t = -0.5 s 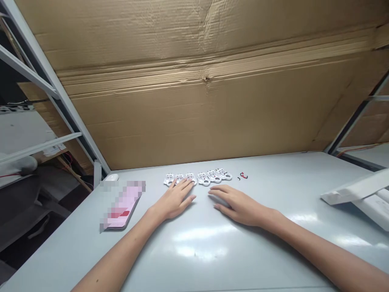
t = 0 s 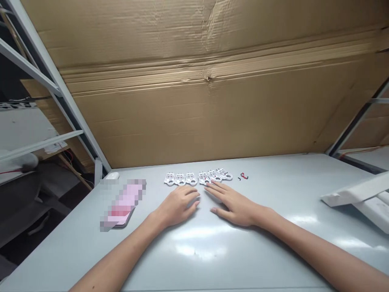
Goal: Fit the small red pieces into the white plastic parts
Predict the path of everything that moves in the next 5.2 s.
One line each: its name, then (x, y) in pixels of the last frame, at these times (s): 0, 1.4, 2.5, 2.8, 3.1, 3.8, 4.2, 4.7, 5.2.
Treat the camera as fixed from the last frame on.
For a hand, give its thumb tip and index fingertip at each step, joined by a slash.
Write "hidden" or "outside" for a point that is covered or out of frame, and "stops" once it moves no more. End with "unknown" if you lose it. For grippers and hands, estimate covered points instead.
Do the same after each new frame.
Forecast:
white plastic ring plate: (204, 178) (213, 199) (208, 193) (208, 194) (208, 194) (208, 194) (208, 194) (206, 186) (202, 178)
small red piece: hidden (212, 194) (223, 177) (220, 179) (217, 179) (229, 170) hidden hidden hidden
left hand: (197, 202)/(202, 198) (207, 224)/(216, 205) (204, 214)/(210, 200) (204, 213)/(210, 200) (203, 213)/(210, 200) (204, 213)/(210, 201) (206, 214)/(213, 206) (208, 208)/(211, 193) (207, 197)/(206, 186)
right hand: (212, 212)/(203, 190) (217, 195)/(212, 200) (224, 178)/(223, 178) (223, 179)/(221, 179) (224, 181)/(218, 178) (231, 173)/(226, 174) (243, 174)/(239, 175) (230, 183)/(223, 178) (220, 197)/(213, 184)

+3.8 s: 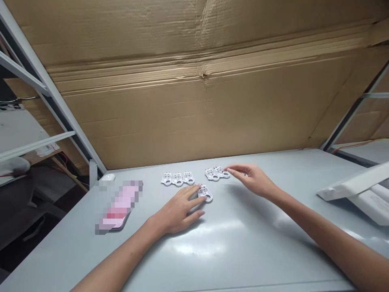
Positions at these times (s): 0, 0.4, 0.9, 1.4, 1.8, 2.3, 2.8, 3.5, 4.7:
white plastic ring plate: (205, 193) (205, 193) (203, 185) (199, 177) stops
white plastic ring plate: (212, 174) (212, 174) (212, 174) (212, 174) (212, 178) (211, 185) (207, 193) stops
small red piece: hidden hidden hidden hidden hidden hidden hidden (210, 192) (220, 181)
left hand: (202, 213)/(208, 201) (204, 214)/(210, 205) (206, 207)/(209, 192) (204, 197)/(204, 185) (203, 203)/(204, 190) (202, 212)/(205, 201) (203, 219)/(209, 196) (205, 225)/(212, 203) (204, 223)/(210, 202)
right hand: (228, 171)/(223, 172) (240, 171)/(236, 173) (227, 181)/(220, 176) (217, 196)/(210, 183) (217, 194)/(210, 190) (217, 191)/(212, 176) (214, 194)/(209, 192) (214, 194)/(211, 197) (222, 179)/(218, 173)

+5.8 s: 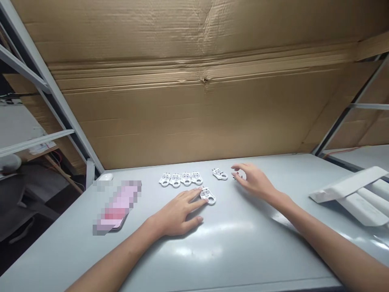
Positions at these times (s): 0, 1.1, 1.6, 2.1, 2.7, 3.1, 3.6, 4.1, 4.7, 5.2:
white plastic ring plate: (208, 195) (212, 183) (208, 177) stops
white plastic ring plate: (219, 174) (219, 174) (219, 174) (218, 173) (221, 178) (223, 180) (205, 197) (208, 197) stops
small red piece: hidden hidden hidden hidden hidden (224, 179) (206, 195) (207, 195) (211, 192) (214, 180)
left hand: (202, 221)/(209, 201) (184, 200)/(179, 184) (180, 196)/(173, 181) (180, 196)/(178, 182) (200, 213)/(202, 203) (199, 214)/(200, 204) (196, 203)/(194, 193) (203, 223)/(208, 202) stops
right hand: (234, 175)/(230, 171) (214, 201)/(210, 194) (208, 198)/(204, 184) (213, 195)/(209, 179) (221, 186)/(215, 179) (224, 185)/(218, 176) (208, 206)/(200, 190) (211, 197)/(205, 198) (213, 191)/(208, 195) (220, 183)/(212, 178)

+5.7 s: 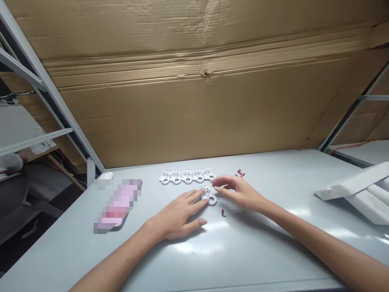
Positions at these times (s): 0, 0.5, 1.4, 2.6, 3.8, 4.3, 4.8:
white plastic ring plate: (209, 195) (203, 192) (202, 192) (202, 193) (220, 189) (225, 176) (219, 171)
small red piece: (223, 213) (221, 198) (218, 176) (243, 168) hidden hidden hidden
left hand: (206, 224)/(212, 201) (203, 218)/(207, 197) (202, 218)/(204, 197) (201, 217)/(204, 197) (181, 193)/(179, 178) (190, 198)/(191, 183) (183, 192)/(181, 177)
right hand: (216, 189)/(211, 187) (225, 213)/(224, 217) (222, 177)/(216, 175) (243, 168)/(243, 174) (225, 191)/(230, 202) (221, 189)/(222, 183) (215, 191)/(212, 175)

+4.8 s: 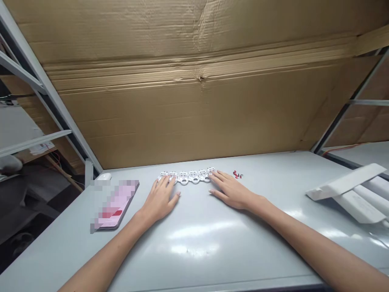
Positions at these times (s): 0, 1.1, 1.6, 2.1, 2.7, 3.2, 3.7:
left hand: (178, 192)/(177, 178) (182, 192)/(178, 181) (185, 195)/(183, 182) (184, 196)/(183, 182) (182, 194)/(179, 182) (184, 197)/(187, 187) (191, 207)/(196, 197)
right hand: (209, 191)/(207, 176) (212, 190)/(208, 175) (209, 194)/(205, 179) (210, 195)/(204, 178) (211, 194)/(207, 179) (210, 198)/(204, 183) (207, 208)/(199, 194)

